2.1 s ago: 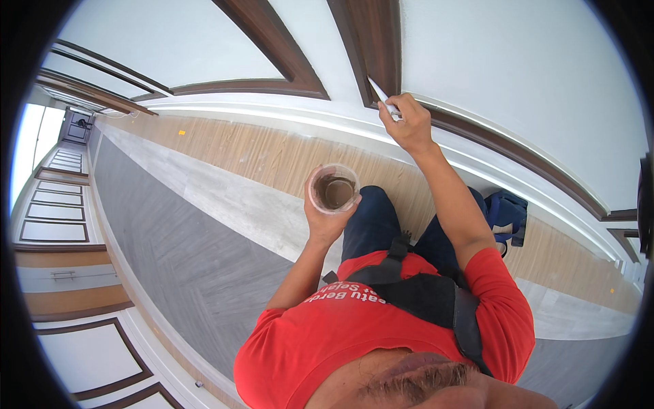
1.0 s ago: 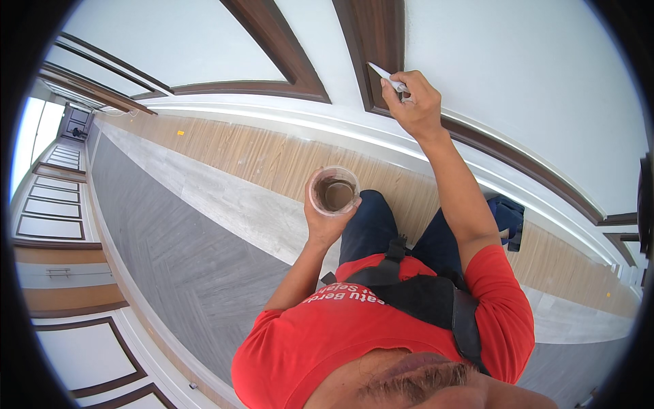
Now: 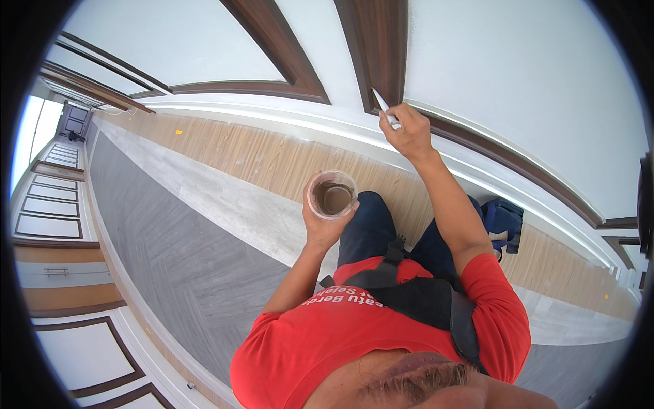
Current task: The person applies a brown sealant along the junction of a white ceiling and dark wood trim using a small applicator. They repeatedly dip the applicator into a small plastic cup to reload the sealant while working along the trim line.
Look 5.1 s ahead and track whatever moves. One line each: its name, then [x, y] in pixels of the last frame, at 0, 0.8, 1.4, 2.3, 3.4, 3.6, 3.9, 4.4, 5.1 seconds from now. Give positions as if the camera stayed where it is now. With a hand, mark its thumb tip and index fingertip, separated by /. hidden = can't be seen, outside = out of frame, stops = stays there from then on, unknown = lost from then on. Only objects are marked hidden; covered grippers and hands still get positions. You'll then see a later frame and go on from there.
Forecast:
white pointed applicator: [386, 108] [385, 108] [385, 119] [385, 114] [386, 124] stops
right hand: [384, 114]/[391, 115] [383, 114]/[389, 116] [382, 124]/[388, 124] [382, 119]/[388, 119] [384, 129]/[386, 128] [385, 129]/[386, 127] [384, 129]/[384, 127] [386, 129]/[386, 127] [390, 134]/[387, 132]

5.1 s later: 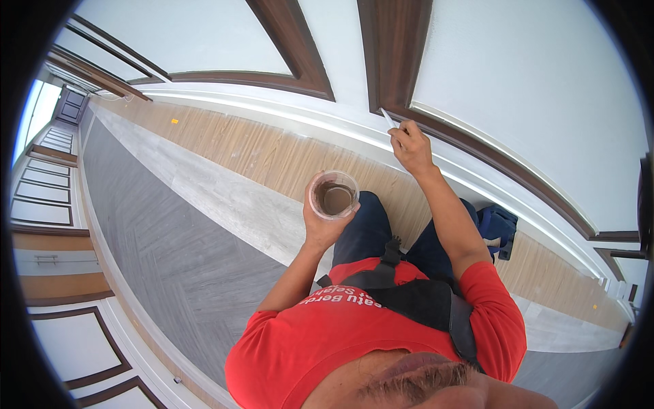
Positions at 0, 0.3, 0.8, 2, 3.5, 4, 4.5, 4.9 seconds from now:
right hand: [395, 135]/[392, 133] [396, 135]/[393, 132] [397, 130]/[393, 127] [394, 127]/[391, 124] [396, 124]/[393, 120] stops

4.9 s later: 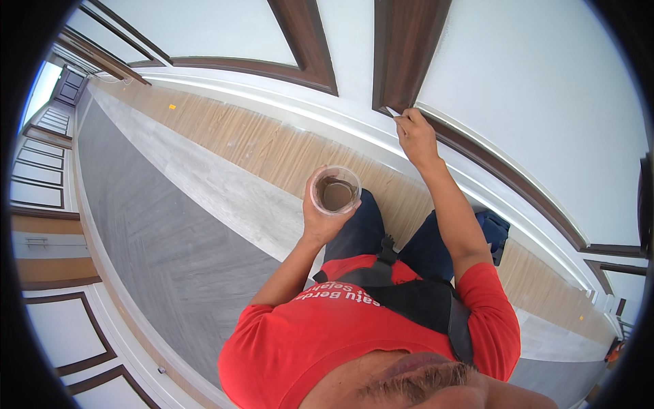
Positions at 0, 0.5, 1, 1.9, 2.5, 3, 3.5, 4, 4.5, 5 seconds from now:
clear plastic cup of brown sealant: [335, 191] [338, 191] [340, 190] [337, 190] [335, 191] [336, 191] [338, 190] [339, 192] [344, 195] [349, 195]
white pointed applicator: [395, 115] [395, 113] [397, 115] [394, 115] [398, 116] [401, 116] [381, 135] [377, 135] [413, 147] [409, 164]
right hand: [400, 124]/[397, 120] [399, 120]/[397, 117] [401, 125]/[400, 122] [398, 125]/[395, 122] [401, 126]/[398, 122] [408, 129]/[408, 123] [389, 139]/[392, 131] [385, 139]/[385, 131] [402, 151]/[403, 148] [401, 160]/[399, 156]

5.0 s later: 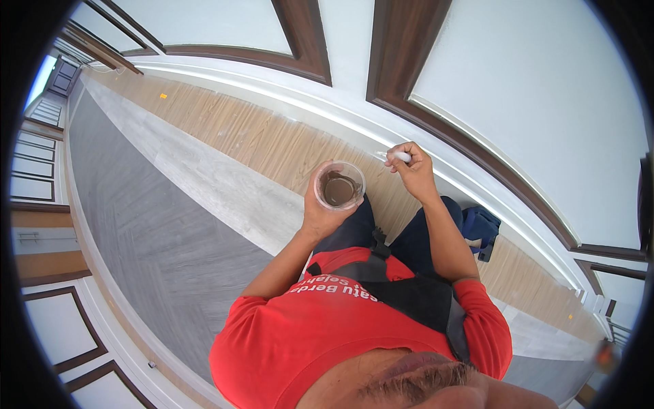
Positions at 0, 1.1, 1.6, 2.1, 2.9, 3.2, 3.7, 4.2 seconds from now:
clear plastic cup of brown sealant: [339, 186] [331, 188] [331, 189] [333, 190] [358, 186] [359, 187] [354, 185] [346, 185]
white pointed applicator: [401, 156] [368, 130] [366, 126] [373, 126] [419, 157] [419, 150] [408, 133] [411, 118]
left hand: [360, 203]/[332, 163] [351, 203]/[322, 164] [351, 204]/[322, 166] [354, 205]/[324, 166] [377, 203]/[354, 160] [377, 205]/[353, 162] [372, 202]/[345, 160] [366, 200]/[337, 162]
right hand: [393, 152]/[392, 148] [371, 133]/[379, 125] [372, 129]/[380, 119] [376, 128]/[383, 122] [412, 165]/[412, 154] [414, 161]/[414, 152] [405, 146]/[413, 125] [414, 123]/[415, 115]

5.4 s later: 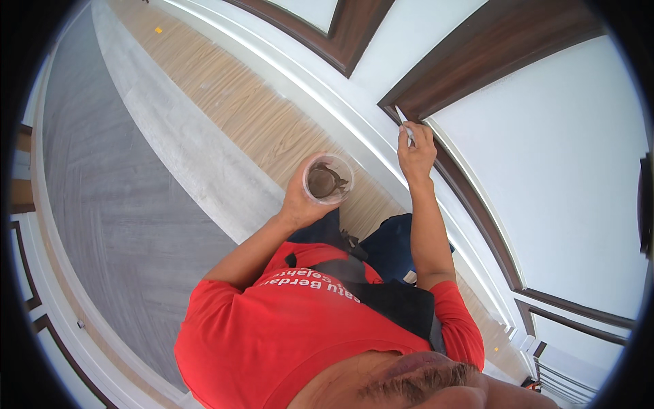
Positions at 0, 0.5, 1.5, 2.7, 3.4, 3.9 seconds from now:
clear plastic cup of brown sealant: [328, 179] [328, 178] [338, 184] [370, 198] [373, 198] [376, 197]
white pointed applicator: [405, 124] [411, 117] [428, 136] [441, 206] [441, 221] [432, 221]
left hand: [343, 200]/[324, 154] [342, 198]/[325, 154] [351, 205]/[338, 159] [377, 222]/[379, 176] [379, 221]/[382, 172] [384, 220]/[385, 173]
right hand: [404, 130]/[406, 124] [410, 124]/[413, 120] [428, 142]/[433, 137] [442, 214]/[446, 209] [437, 229]/[444, 221] [428, 231]/[434, 220]

